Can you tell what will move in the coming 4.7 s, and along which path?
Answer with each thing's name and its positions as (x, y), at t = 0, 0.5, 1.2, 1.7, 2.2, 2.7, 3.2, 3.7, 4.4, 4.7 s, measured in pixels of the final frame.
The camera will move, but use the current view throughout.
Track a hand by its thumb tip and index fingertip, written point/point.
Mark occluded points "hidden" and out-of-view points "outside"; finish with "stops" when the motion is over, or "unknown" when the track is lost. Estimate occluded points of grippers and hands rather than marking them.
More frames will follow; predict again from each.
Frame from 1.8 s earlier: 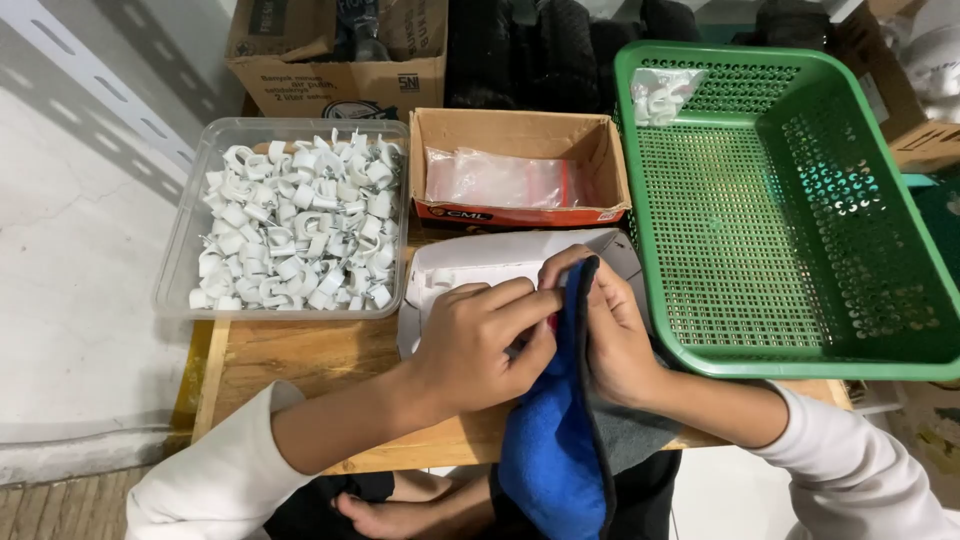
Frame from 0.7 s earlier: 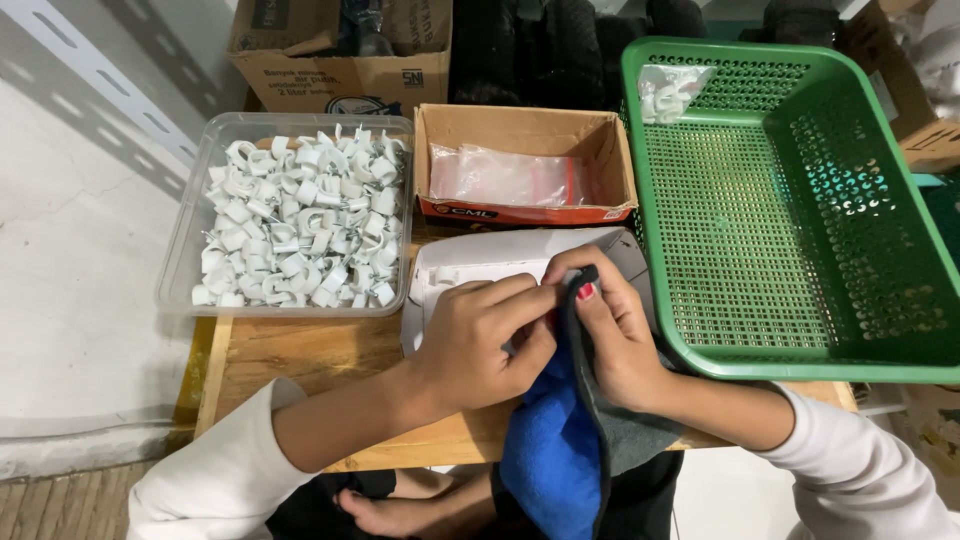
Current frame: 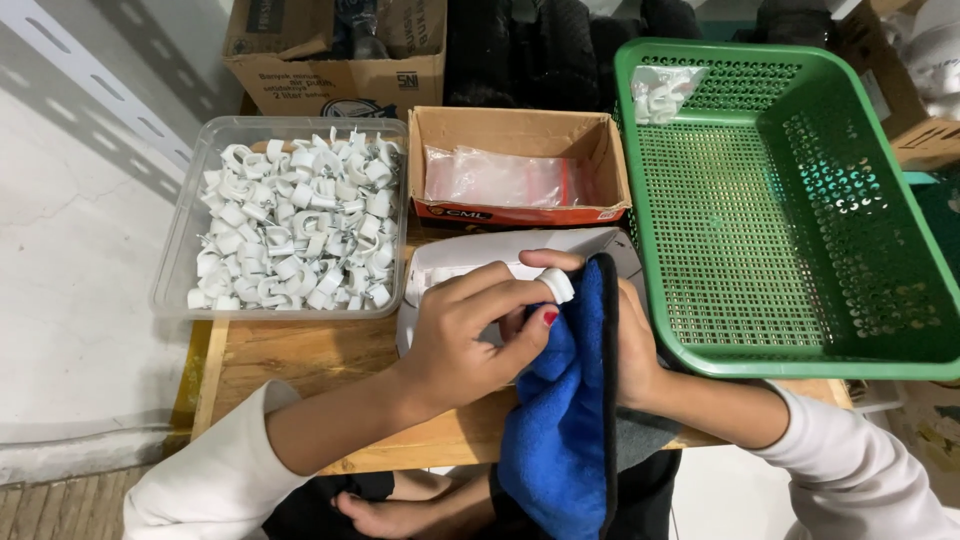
white plastic cable clip: (557, 283) (535, 268) (536, 263) (524, 266) (522, 269) (539, 294) (538, 292) (540, 292) (532, 302) (534, 304)
left hand: (548, 305)/(555, 299) (519, 274)/(533, 238) (525, 271)/(542, 247) (528, 270)/(525, 253) (525, 281)/(522, 257) (539, 305)/(541, 279) (533, 295)/(547, 276) (534, 295)/(549, 278) (537, 299)/(555, 278) (538, 298)/(563, 280)
right hand: (587, 283)/(514, 264) (578, 284)/(535, 243) (605, 283)/(552, 228) (619, 301)/(554, 260) (608, 302)/(568, 233) (569, 288)/(546, 274) (561, 297)/(552, 285) (567, 289)/(557, 290) (545, 311)/(546, 310) (541, 315)/(549, 314)

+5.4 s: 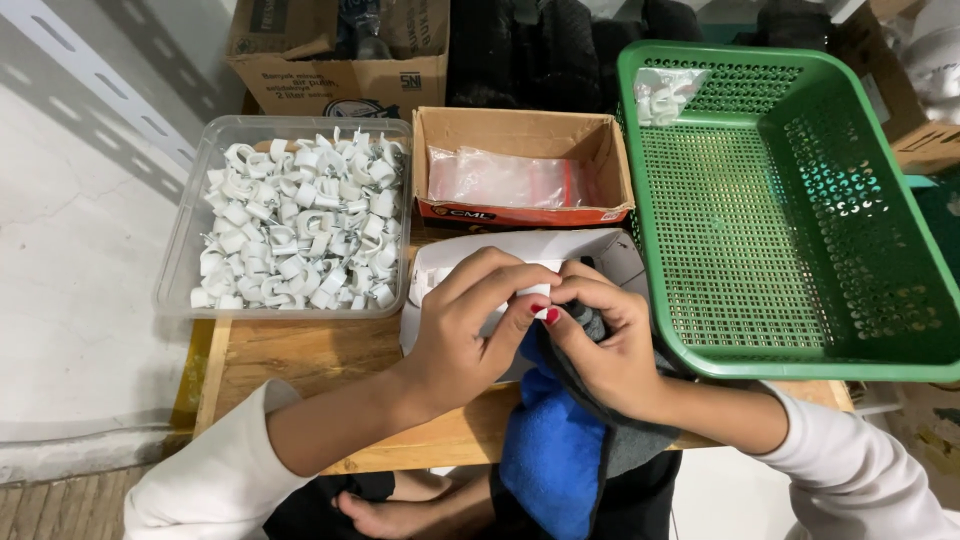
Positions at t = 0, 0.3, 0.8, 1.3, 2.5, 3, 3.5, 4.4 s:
left hand: (541, 288)/(558, 276) (537, 285)/(558, 276) (541, 294)/(562, 285) (545, 299)/(565, 287) (554, 308)/(565, 285) (553, 308)/(560, 285) (555, 307)/(568, 285) (533, 292)/(559, 272)
right hand: (546, 307)/(546, 311) (544, 304)/(539, 311) (550, 309)/(548, 318) (552, 308)/(552, 320) (557, 306)/(569, 300) (555, 308)/(565, 311) (561, 302)/(569, 303) (545, 297)/(549, 282)

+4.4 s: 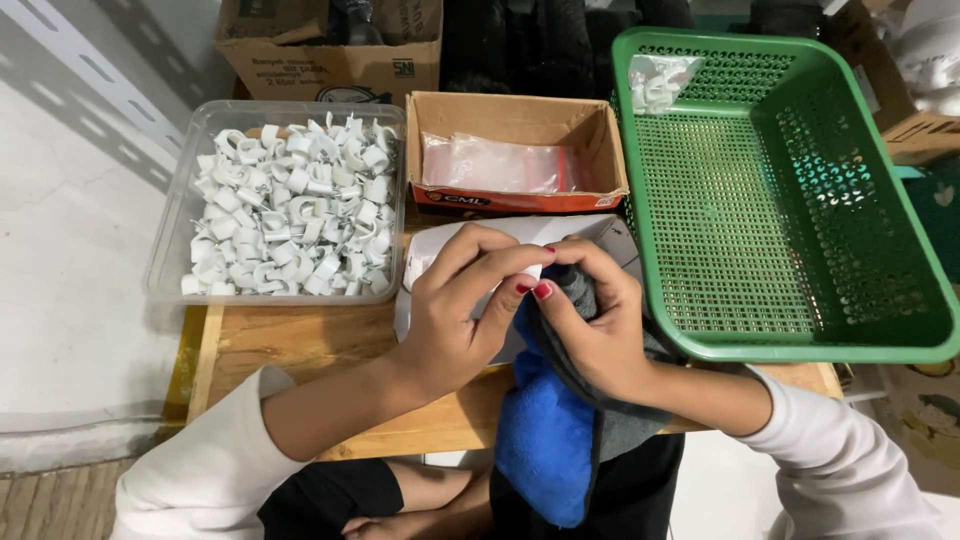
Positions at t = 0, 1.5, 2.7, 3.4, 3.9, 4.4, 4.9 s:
white plastic cable clip: (531, 274) (547, 298) (557, 305) (562, 305) (567, 314) (561, 310) (528, 286)
left hand: (527, 270)/(553, 251) (547, 299)/(567, 279) (552, 301)/(560, 281) (553, 301)/(565, 286) (558, 312)/(568, 297) (546, 306)/(559, 287) (513, 286)/(530, 269)
right hand: (539, 280)/(542, 265) (560, 303)/(560, 261) (554, 293)/(565, 274) (566, 293)/(558, 271) (573, 291)/(561, 285) (587, 281)/(555, 276) (588, 286)/(554, 272)

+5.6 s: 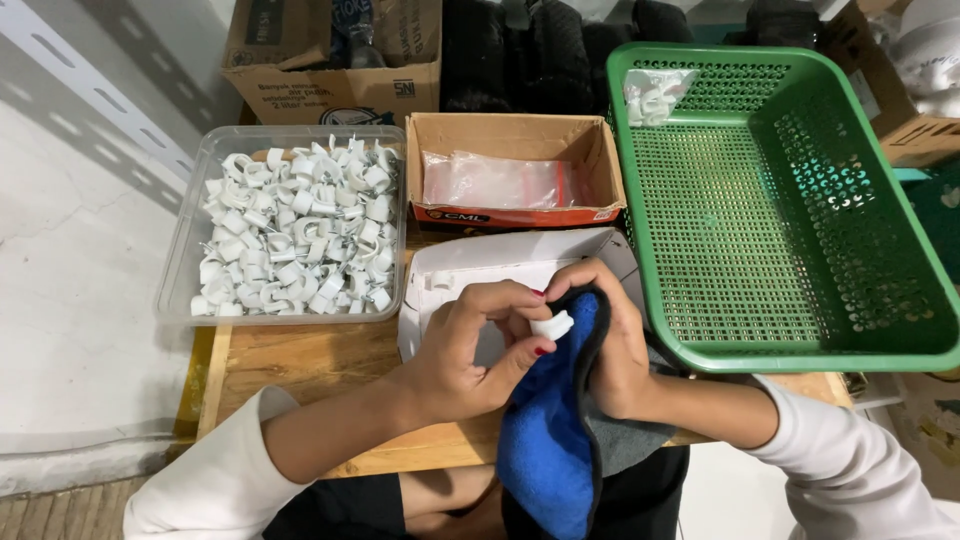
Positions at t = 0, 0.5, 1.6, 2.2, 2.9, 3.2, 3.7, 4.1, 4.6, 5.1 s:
white plastic cable clip: (554, 326) (560, 323) (562, 316) (555, 313) (552, 303) (544, 292) (541, 288) (554, 296) hidden hidden
left hand: (546, 337)/(539, 294) (559, 335)/(573, 277) (543, 320)/(568, 280) (537, 319)/(559, 271) (538, 312)/(554, 257) (523, 301)/(535, 235) (528, 299)/(538, 233) (540, 310)/(556, 247) stops
right hand: (586, 305)/(551, 291) (618, 273)/(569, 270) (579, 280)/(559, 312) (574, 275)/(553, 294) (574, 271)/(546, 279) (564, 289)/(541, 280) (551, 288)/(524, 276) (564, 260)/(536, 270) (568, 269)/(535, 281) (562, 267)/(535, 282)

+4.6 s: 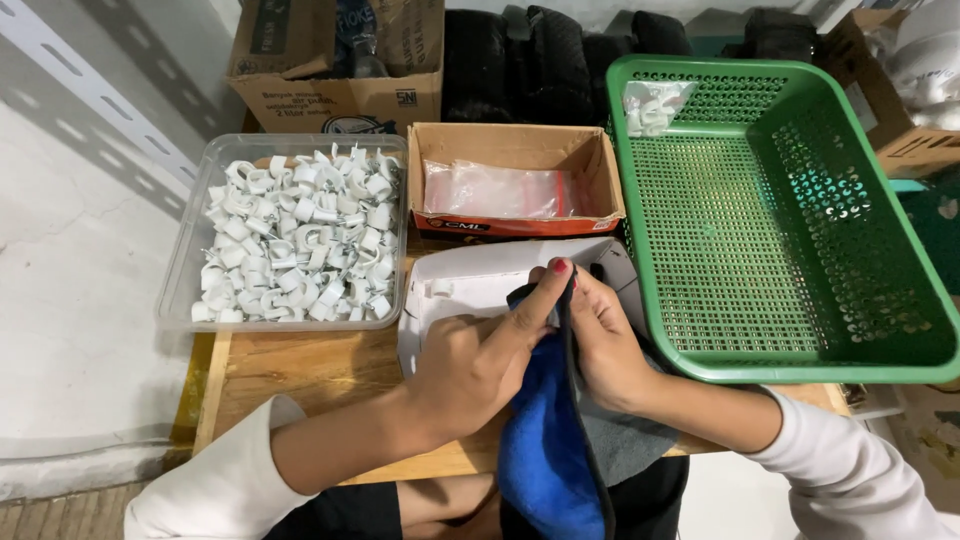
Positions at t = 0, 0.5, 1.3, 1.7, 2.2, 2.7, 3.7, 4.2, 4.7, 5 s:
white plastic cable clip: hidden hidden hidden hidden hidden (555, 307) (546, 312) (545, 308) (538, 298) (532, 291)
left hand: (532, 320)/(560, 265) (533, 319)/(560, 264) (523, 316)/(572, 262) (510, 311)/(551, 244) (519, 308)/(546, 239) (535, 316)/(560, 260) (544, 318)/(565, 287) (545, 313)/(555, 298) (539, 311)/(554, 266) (534, 307)/(538, 253)
right hand: (567, 279)/(534, 291) (562, 277)/(534, 292) (565, 276)/(535, 300) (551, 291)/(520, 287) (552, 285)/(524, 281) (569, 277)/(555, 315) (559, 274)/(539, 263) (566, 278)/(544, 265) (565, 280)/(534, 266) (558, 290)/(528, 256)

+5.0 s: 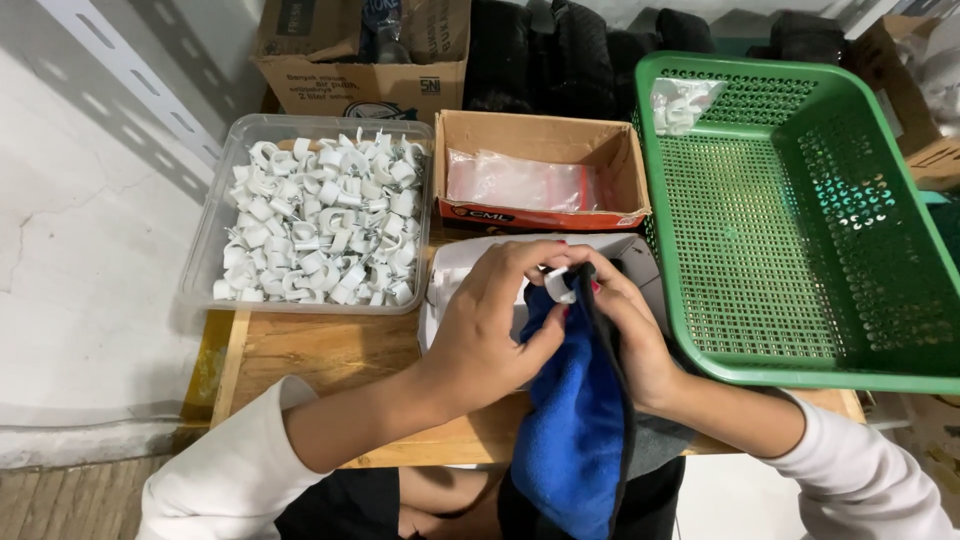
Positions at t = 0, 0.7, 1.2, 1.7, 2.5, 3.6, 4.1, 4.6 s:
white plastic cable clip: (559, 285) (573, 307) (563, 290) (546, 285) (560, 288) (550, 290) (557, 291) (563, 290)
left hand: (559, 301)/(569, 247) (583, 315)/(588, 287) (573, 301)/(575, 269) (551, 293)/(572, 245) (551, 298)/(570, 277) (553, 296)/(571, 272) (558, 301)/(563, 278) (568, 300)/(561, 293)
right hand: (583, 286)/(552, 252) (591, 278)/(560, 257) (591, 275)/(565, 267) (574, 279)/(553, 266) (582, 282)/(560, 270) (581, 271)/(556, 275) (575, 274)/(551, 276) (614, 273)/(579, 272)

